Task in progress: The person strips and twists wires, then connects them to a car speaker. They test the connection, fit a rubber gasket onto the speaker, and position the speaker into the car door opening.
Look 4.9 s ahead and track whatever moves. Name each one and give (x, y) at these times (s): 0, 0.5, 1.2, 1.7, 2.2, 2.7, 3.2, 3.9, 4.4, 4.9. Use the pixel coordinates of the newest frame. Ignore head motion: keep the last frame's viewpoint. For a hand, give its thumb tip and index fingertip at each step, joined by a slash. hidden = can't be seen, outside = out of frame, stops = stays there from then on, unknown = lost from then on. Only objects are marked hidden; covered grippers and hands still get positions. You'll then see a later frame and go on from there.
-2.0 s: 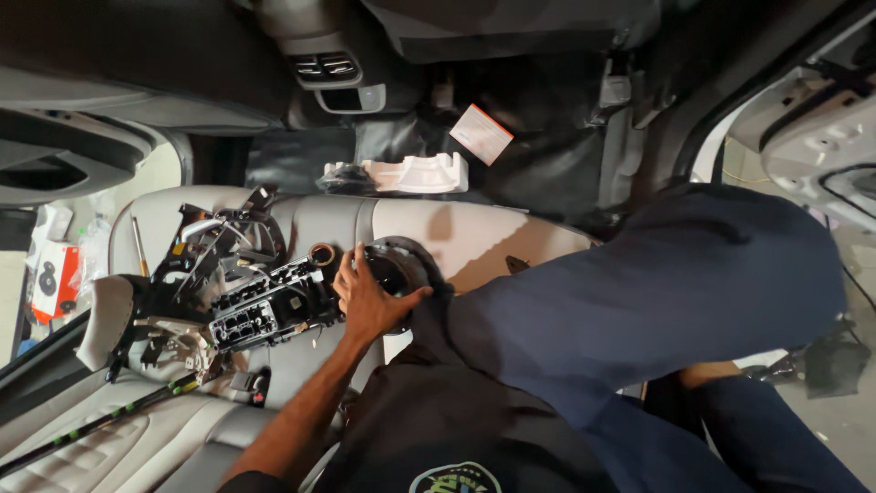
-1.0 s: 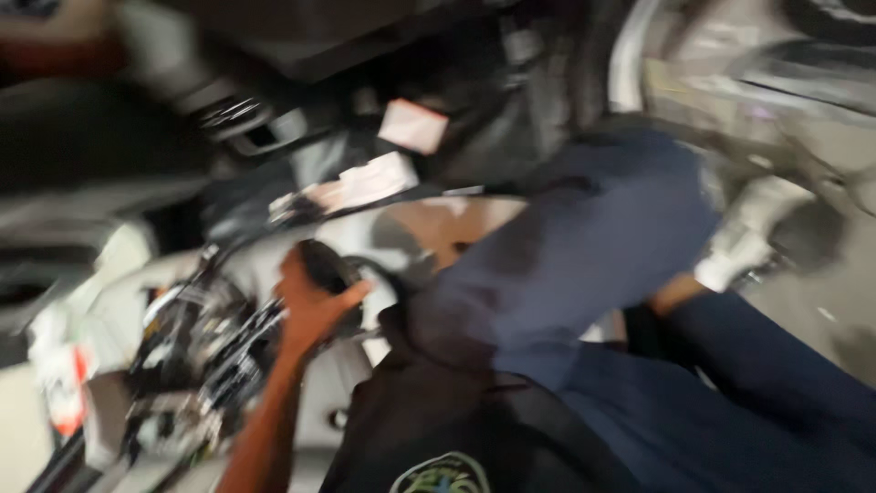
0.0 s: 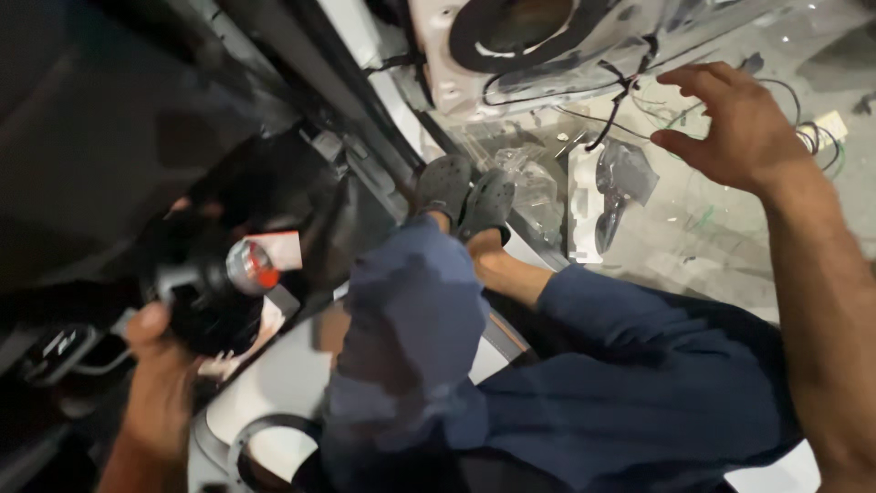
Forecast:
black car speaker with orange label: (208, 281) (505, 142) (480, 158) (495, 143) (490, 145) (499, 134) (521, 126) (543, 144) (560, 164) (553, 173)
speaker wire with stripped ends: (606, 123) (637, 121) (624, 123) (626, 119) (650, 120) (597, 101) (632, 116) (636, 140) (642, 127) (643, 137)
left hand: (151, 310)/(185, 224) (509, 77)/(539, 134) (475, 110)/(487, 155) (486, 98)/(498, 150) (484, 102)/(502, 144) (495, 88)/(511, 129) (508, 73)/(553, 116) (475, 121)/(513, 102) (503, 133)/(527, 140) (494, 129)/(530, 138)
right hand: (658, 139)/(665, 81) (656, 133)/(657, 113) (614, 54)/(619, 47) (624, 48)/(625, 31) (650, 56)/(642, 52) (601, 45)/(609, 40) (630, 91)/(636, 85) (624, 135)/(622, 134) (629, 124)/(630, 120) (623, 183)/(601, 148)

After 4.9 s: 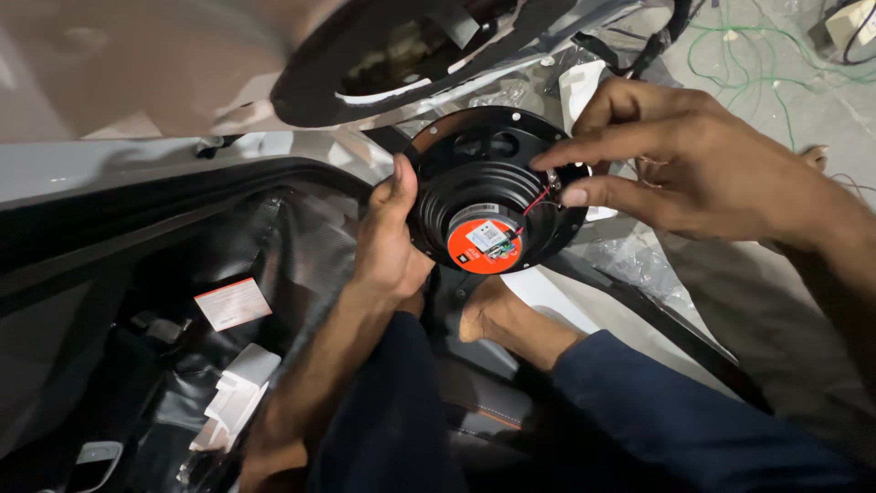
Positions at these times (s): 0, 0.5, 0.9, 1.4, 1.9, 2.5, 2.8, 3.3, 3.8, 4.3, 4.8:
black car speaker with orange label: (493, 189) (490, 196) (480, 185) (479, 183) (465, 176) (467, 174) (474, 173) (474, 169) (478, 171) (487, 176) (487, 175)
speaker wire with stripped ends: (602, 126) (618, 157) (618, 118) (614, 90) (625, 115) (603, 138) (605, 129) (570, 149) stops
left hand: (396, 159)/(453, 143) (393, 171)/(452, 155) (377, 163)/(449, 168) (380, 163)/(443, 164) (364, 171)/(411, 146) (368, 172)/(427, 160) (376, 176)/(425, 160) (375, 172)/(412, 155) (378, 181)/(413, 180) (401, 188)/(424, 231) (407, 186)/(429, 211)
right hand: (580, 211)/(541, 166) (567, 214)/(549, 170) (569, 220)/(544, 152) (557, 188)/(539, 162) (607, 151)/(604, 84) (617, 131)/(614, 124) (604, 139)/(602, 121) (581, 164)/(576, 144) (581, 148)/(584, 133) (581, 152)/(585, 136) (596, 159)/(583, 127)

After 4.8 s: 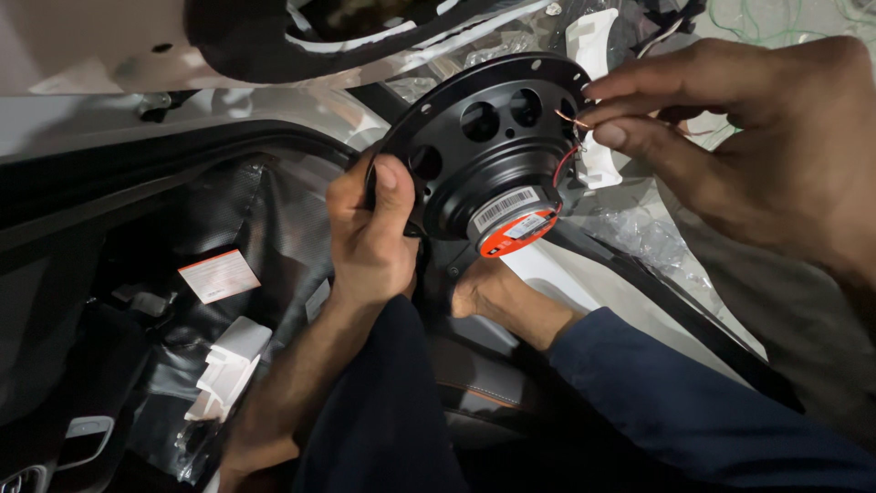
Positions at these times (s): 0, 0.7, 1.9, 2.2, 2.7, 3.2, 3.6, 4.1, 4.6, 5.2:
black car speaker with orange label: (486, 151) (486, 151) (487, 156) (484, 154) (484, 157) (483, 165) (491, 170) (488, 168) (513, 144) (530, 152)
speaker wire with stripped ends: (578, 120) (567, 108) (580, 123) (663, 43) (663, 50) (663, 53) (667, 51) (660, 51) (647, 58) (678, 48)
left hand: (396, 164)/(421, 191) (429, 178)/(440, 130) (402, 146)/(416, 201) (399, 140)/(424, 199) (388, 141)/(426, 178) (388, 147)/(413, 134) (398, 142)/(429, 101) (384, 113)/(484, 137) (445, 145)/(458, 114) (469, 254)/(439, 135)
right hand: (611, 134)/(598, 96) (591, 135)/(570, 84) (608, 136)/(614, 89) (617, 145)/(555, 121) (602, 130)/(589, 115) (617, 150)/(580, 130) (601, 151)/(600, 136) (617, 149)/(611, 135) (621, 155)/(607, 140) (635, 130)/(635, 117)

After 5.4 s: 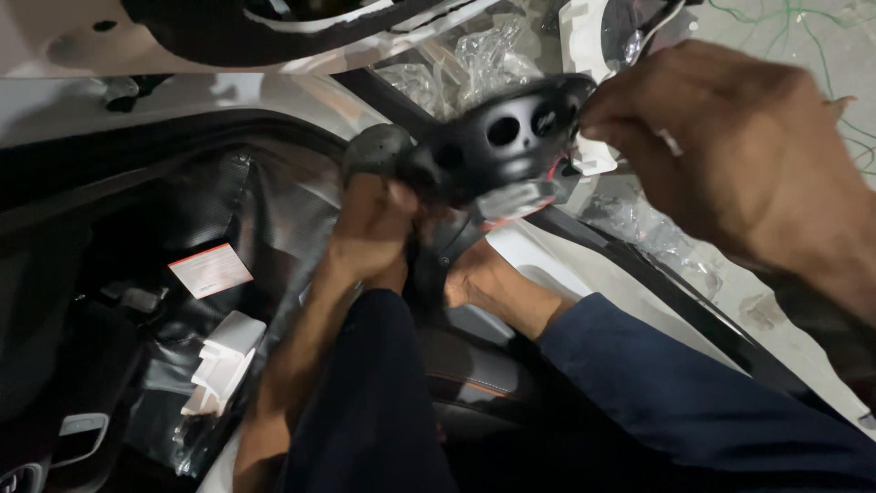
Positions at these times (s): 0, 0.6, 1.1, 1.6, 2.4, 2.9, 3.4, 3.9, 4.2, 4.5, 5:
black car speaker with orange label: (495, 148) (510, 143) (516, 180) (511, 200) (501, 190) (498, 199) (504, 197) (454, 114) (488, 150) (505, 142) (551, 160)
speaker wire with stripped ends: (652, 33) (618, 32) (567, 134) (609, 54) (633, 46) (631, 44) (627, 48) (608, 55) (603, 59) (608, 57) (619, 56)
left hand: (416, 190)/(429, 199) (403, 136)/(449, 124) (426, 161)/(438, 145) (462, 148)/(482, 145) (374, 291)/(441, 192) (401, 316)/(441, 181) (415, 289)/(447, 182) (379, 204)/(409, 185) (380, 154)/(431, 171) (412, 136)/(459, 189) (472, 140)/(504, 114)
right hand: (612, 127)/(604, 117) (587, 137)/(588, 120) (601, 148)/(584, 131) (595, 140)/(582, 127) (608, 128)/(598, 119) (602, 128)/(600, 109) (599, 132)/(603, 120) (577, 134)/(582, 118) (591, 132)/(575, 124) (607, 145)/(581, 122) (618, 145)/(581, 124)

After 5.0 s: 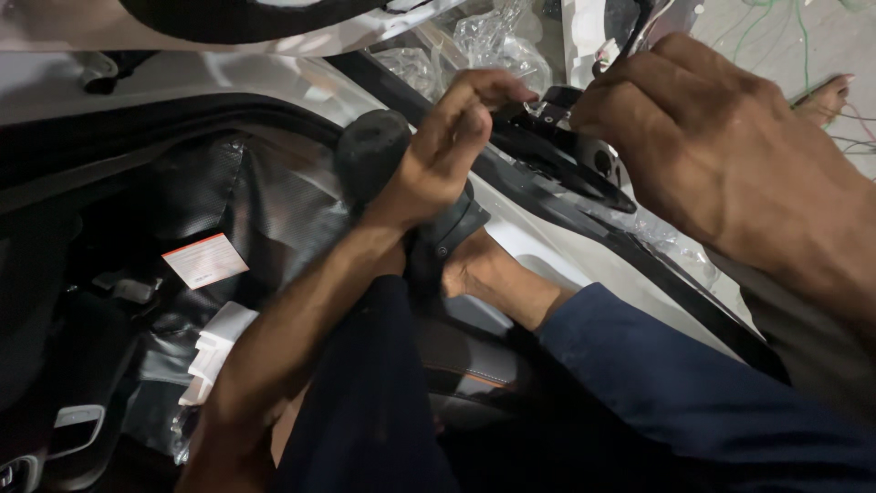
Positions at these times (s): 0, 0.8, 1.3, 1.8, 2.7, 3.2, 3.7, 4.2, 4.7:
black car speaker with orange label: (558, 144) (482, 157) (483, 171) (466, 149) (449, 132) stops
speaker wire with stripped ends: (638, 33) (606, 83) (579, 128) (565, 118) (575, 67) (580, 75) (578, 56) stops
left hand: (477, 121)/(511, 94) (509, 114)/(572, 171) (522, 129)/(626, 197) (431, 107)/(553, 134) (334, 106)/(437, 127) (330, 100)/(429, 130) (347, 107)/(420, 134) (334, 102)/(423, 134) (335, 102)/(424, 131)
right hand: (631, 129)/(593, 106) (608, 119)/(579, 84) (593, 135)/(582, 112) (584, 115)/(581, 96) (625, 81)/(608, 69) (598, 132)/(580, 114) (595, 132)/(568, 122) (599, 121)/(571, 118) (592, 136)/(576, 122)

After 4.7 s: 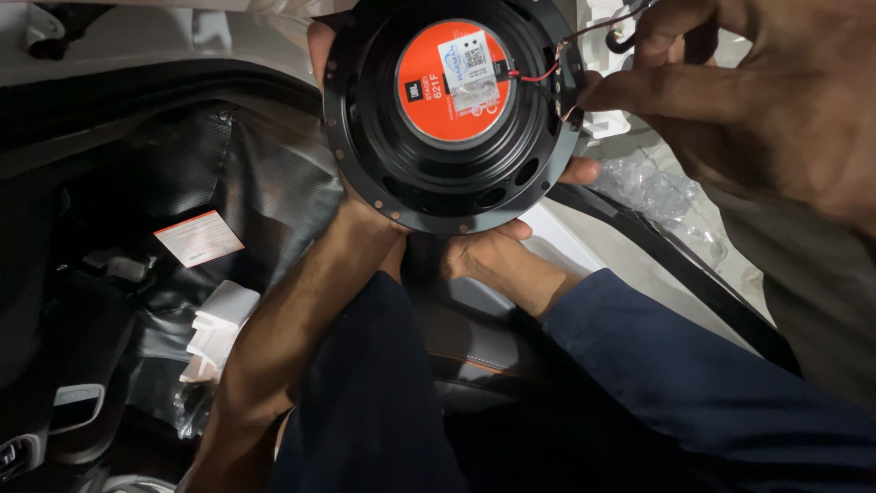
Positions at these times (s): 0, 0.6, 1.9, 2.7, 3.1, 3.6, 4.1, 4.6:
speaker wire with stripped ends: (600, 27) (609, 36) (602, 86) (597, 20) (607, 16) (604, 16) (583, 40) (595, 54)
left hand: (324, 65)/(427, 103) (332, 60)/(435, 101) (336, 58)/(438, 97) (329, 58)/(431, 95) (327, 62)/(428, 96) (320, 54)/(427, 89) (307, 41)/(411, 81) (309, 42)/(412, 77)
right hand: (610, 113)/(595, 98) (610, 104)/(606, 89) (604, 123)/(612, 69) (610, 99)/(594, 54) (628, 92)/(614, 71) (584, 137)/(598, 85) (604, 118)/(618, 89) (619, 118)/(623, 64)

